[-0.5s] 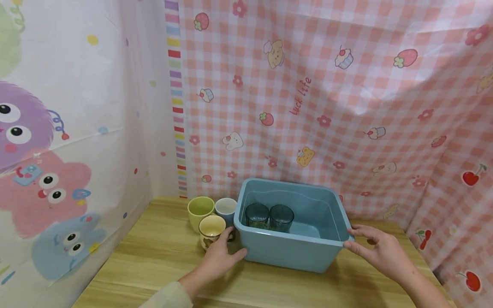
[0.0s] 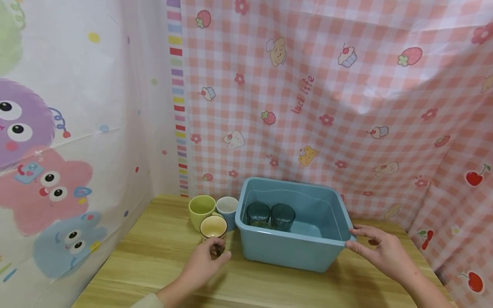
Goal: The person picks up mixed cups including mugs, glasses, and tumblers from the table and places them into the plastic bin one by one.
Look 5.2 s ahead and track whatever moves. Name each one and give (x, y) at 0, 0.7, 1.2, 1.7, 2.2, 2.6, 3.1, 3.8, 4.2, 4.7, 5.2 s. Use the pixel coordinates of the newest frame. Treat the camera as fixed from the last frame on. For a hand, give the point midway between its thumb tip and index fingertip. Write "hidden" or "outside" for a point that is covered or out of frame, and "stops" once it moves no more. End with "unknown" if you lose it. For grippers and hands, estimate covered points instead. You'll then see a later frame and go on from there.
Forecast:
cream patterned mug with dark rim: (213, 232) (213, 244) (213, 243) (213, 243) (213, 243) (213, 243) (209, 213) (229, 192) (245, 175) (274, 165) (303, 176)
left hand: (229, 246) (203, 237) (210, 234) (212, 236) (217, 232) (217, 231) (213, 206) (234, 186) (248, 168) (275, 159) (303, 170)

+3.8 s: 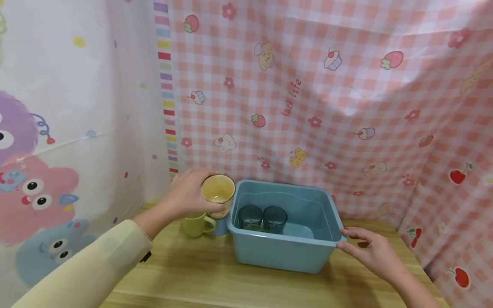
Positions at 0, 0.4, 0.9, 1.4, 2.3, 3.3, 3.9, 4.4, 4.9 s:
cream patterned mug with dark rim: (219, 195) (234, 178) (262, 167) (291, 178) (307, 196) (308, 213) (310, 212) (310, 218) (304, 222)
left hand: (224, 189) (238, 171) (264, 161) (293, 171) (308, 193) (307, 208) (308, 207) (309, 212) (303, 209)

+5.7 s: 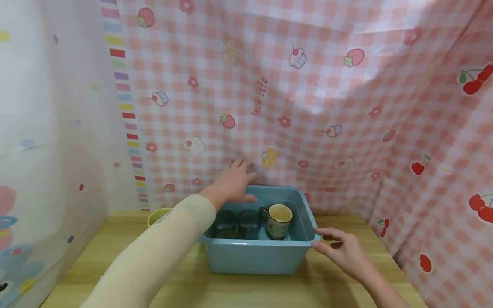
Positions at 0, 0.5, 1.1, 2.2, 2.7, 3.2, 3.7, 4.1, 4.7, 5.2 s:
green mug: (159, 218) (159, 218) (159, 218) (159, 218) (162, 224) (162, 224) (161, 227) (161, 238) stops
left hand: (257, 187) (203, 180) (162, 203) (184, 229) (180, 224) (178, 224) (174, 233) (161, 245) (162, 233) (162, 232)

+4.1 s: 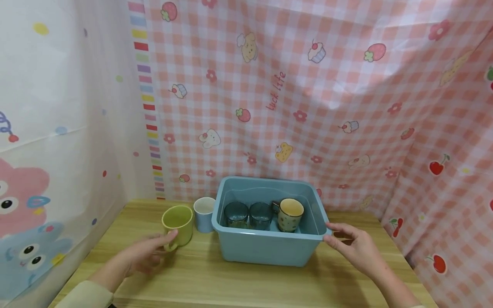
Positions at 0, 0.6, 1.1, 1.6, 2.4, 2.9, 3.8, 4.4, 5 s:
green mug: (178, 225) (178, 228) (177, 228) (177, 227) (178, 227) (178, 228) (172, 204) (202, 181) (235, 175)
left hand: (177, 233) (178, 221) (177, 221) (172, 221) (173, 230) (173, 230) (161, 210) (187, 185) (221, 178)

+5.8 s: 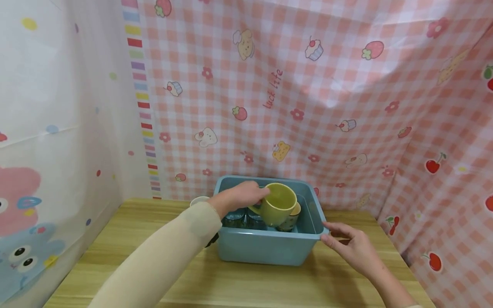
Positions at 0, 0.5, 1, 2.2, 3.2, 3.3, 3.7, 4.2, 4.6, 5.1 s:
green mug: (278, 204) (276, 214) (274, 221) (272, 225) (265, 226) (266, 225) (271, 226) stops
left hand: (261, 196) (261, 205) (260, 213) (253, 221) (252, 216) (253, 218) (257, 212) (223, 174) (202, 185) (211, 200)

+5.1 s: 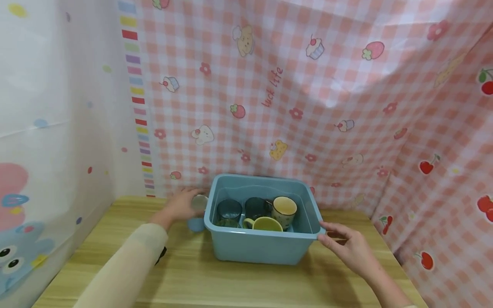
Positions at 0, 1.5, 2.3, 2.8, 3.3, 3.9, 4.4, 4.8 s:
light blue mug with white interior: (198, 213) (200, 218) (184, 224) stops
left hand: (207, 199) (205, 215) (180, 234) (179, 233) (178, 227) (177, 225) (174, 217) (177, 215)

